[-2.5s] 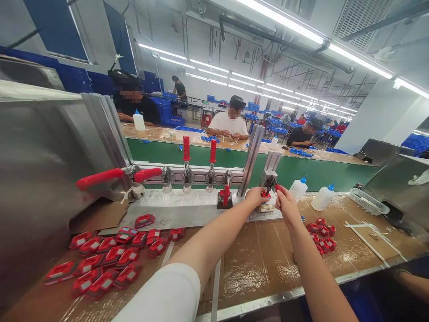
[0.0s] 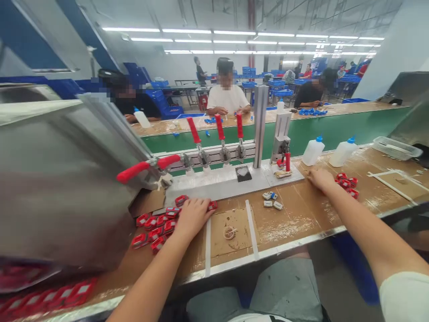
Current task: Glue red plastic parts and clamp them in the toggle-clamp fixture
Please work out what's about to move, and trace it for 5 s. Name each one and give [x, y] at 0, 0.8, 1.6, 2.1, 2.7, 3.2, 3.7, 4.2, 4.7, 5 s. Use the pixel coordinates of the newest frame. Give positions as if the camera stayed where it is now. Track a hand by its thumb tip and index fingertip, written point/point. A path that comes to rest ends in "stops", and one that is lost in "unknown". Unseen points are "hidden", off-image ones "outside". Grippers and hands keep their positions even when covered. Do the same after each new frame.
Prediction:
thin wooden glue stick: [232, 232] [233, 233] [238, 196] [237, 195] [232, 212] [228, 225] [233, 212] [237, 201] [237, 199] [233, 212]
red plastic toy car shell: [212, 206] [234, 201] stops
left hand: [212, 210]/[210, 206] [239, 205]/[239, 196] [239, 207]/[240, 199] stops
right hand: [308, 176]/[312, 175] [235, 238]/[245, 234] [241, 191]/[250, 198] [241, 191]/[249, 198] [236, 206]/[248, 209] [232, 219]/[245, 219] unknown

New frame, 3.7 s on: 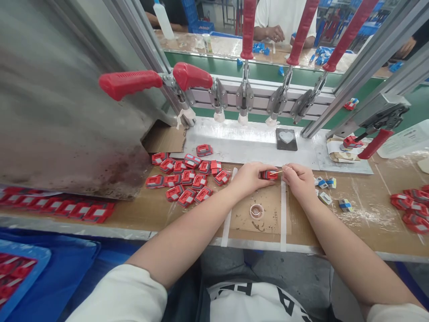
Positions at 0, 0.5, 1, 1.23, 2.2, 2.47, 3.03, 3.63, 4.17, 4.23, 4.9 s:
red lever of rail toggle clamp: [351, 32] [351, 32] [351, 32] [351, 32] [351, 32] [351, 32] [351, 32] [351, 32] [351, 32] [351, 32] [336, 104]
thin wooden glue stick: [270, 190] [277, 176] [279, 174] [273, 193] [257, 210] stops
red plastic toy car shell: [269, 175] [269, 175] [269, 175] [268, 173] [268, 167] [270, 173] [271, 176] [291, 136] [288, 132] stops
small white and blue insert: [313, 180] [313, 180] [313, 180] [313, 180] [294, 171] [291, 165] [279, 167] hidden hidden hidden hidden
left hand: [274, 182]/[277, 170] [273, 182]/[278, 171] [272, 182]/[276, 173] [273, 181]/[274, 172] [278, 176]/[276, 160] [278, 171]/[279, 163] [277, 165]/[277, 169] [292, 143]/[292, 130] [290, 136]/[285, 128] stops

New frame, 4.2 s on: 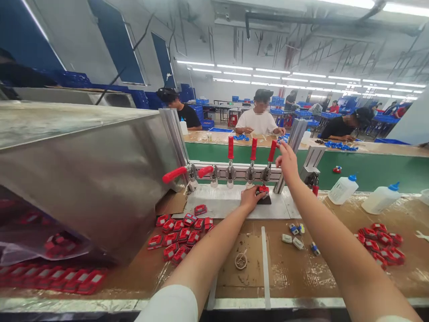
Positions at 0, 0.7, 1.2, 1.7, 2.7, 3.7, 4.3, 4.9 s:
red lever of rail toggle clamp: [272, 151] [272, 178] [267, 191] stops
thin wooden glue stick: [242, 257] [242, 257] [242, 257] [242, 257] [256, 224] [256, 224] [243, 256] [254, 221]
right hand: [281, 147]/[276, 146] [277, 182]/[273, 190] [260, 203]/[262, 208] [255, 206]/[259, 212] [258, 220]/[270, 227] [260, 220]/[268, 224] [247, 255]/[257, 254] [260, 216]/[270, 223]

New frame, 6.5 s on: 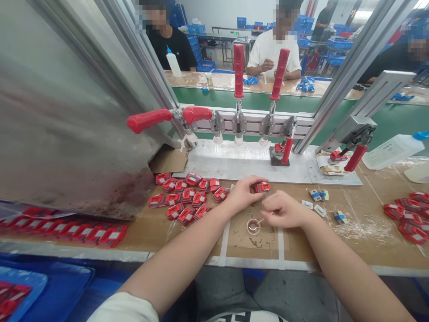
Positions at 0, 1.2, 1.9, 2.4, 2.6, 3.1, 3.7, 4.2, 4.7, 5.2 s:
red lever of standalone toggle clamp: [356, 158] [356, 158] [356, 158] [356, 158] [356, 158] [356, 158] [386, 155] [414, 141] [379, 152] [357, 156]
red plastic toy car shell: [261, 187] [294, 219] [314, 235] [327, 218] [333, 208] [354, 188] [331, 157] [335, 153] [334, 153] [337, 157]
small white and blue insert: [315, 195] [327, 219] [334, 237] [328, 217] hidden hidden hidden hidden hidden hidden
left hand: [263, 195]/[268, 183] [303, 236]/[298, 208] [323, 249]/[311, 219] [336, 230]/[330, 214] [339, 222]/[339, 210] [360, 199]/[363, 187] [331, 164]/[329, 154] [339, 161]/[333, 152] [342, 160]/[333, 152] [339, 176]/[340, 164]
right hand: [263, 212]/[281, 216] [331, 226]/[317, 220] [340, 250]/[327, 236] [329, 222]/[323, 217] [331, 222]/[318, 219] [356, 185]/[337, 193] [406, 158]/[389, 159] outside/[408, 141] [371, 168]/[357, 162] [345, 170]/[336, 166]

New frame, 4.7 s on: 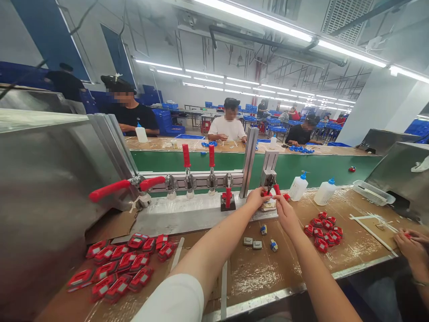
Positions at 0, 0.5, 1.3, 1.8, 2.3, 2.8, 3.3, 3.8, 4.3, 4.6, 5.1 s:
thin wooden glue stick: hidden [200, 274] [200, 274] [200, 274] [198, 272] [206, 263] [210, 236] [210, 237] [198, 270] [202, 253] [205, 240]
red plastic toy car shell: hidden hidden hidden [134, 289] [157, 273] [204, 243] stops
left hand: [271, 198]/[267, 193] [263, 211]/[264, 202] [156, 288]/[164, 282] [129, 312]/[126, 292] [156, 278]/[155, 272] [212, 247]/[211, 232] [212, 252]/[210, 234] stops
right hand: [276, 201]/[272, 199] [272, 206]/[269, 203] [283, 195]/[281, 198] unknown

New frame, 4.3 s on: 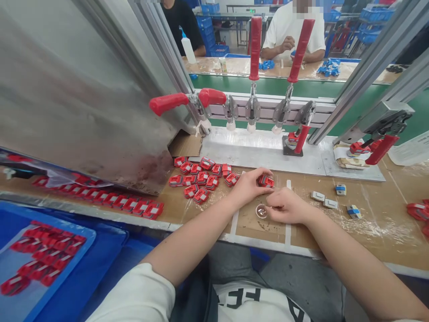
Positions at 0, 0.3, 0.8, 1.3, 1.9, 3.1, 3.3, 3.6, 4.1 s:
thin wooden glue stick: [265, 207] [272, 195] [273, 181] [277, 182] [262, 209] stops
red plastic toy car shell: [265, 182] [266, 182] [265, 181] [266, 181] [262, 174] [287, 196] [297, 209] [300, 209] [290, 172]
small white and blue insert: [353, 211] [353, 211] [353, 211] [353, 211] [353, 211] [303, 189] [304, 196] [307, 189] hidden
left hand: [272, 191]/[272, 177] [272, 192]/[272, 177] [273, 192]/[272, 177] [273, 192]/[271, 176] [273, 183]/[268, 169] [299, 217]/[293, 171] [313, 231]/[303, 178] [318, 222]/[301, 177] [303, 186]/[300, 164]
right hand: [266, 208]/[282, 211] [275, 189]/[291, 198] [278, 176]/[289, 188] [282, 179]/[295, 187] [264, 205]/[279, 206] [314, 204]/[298, 192] [321, 220]/[298, 205] [319, 215]/[298, 203] [299, 172]/[293, 174]

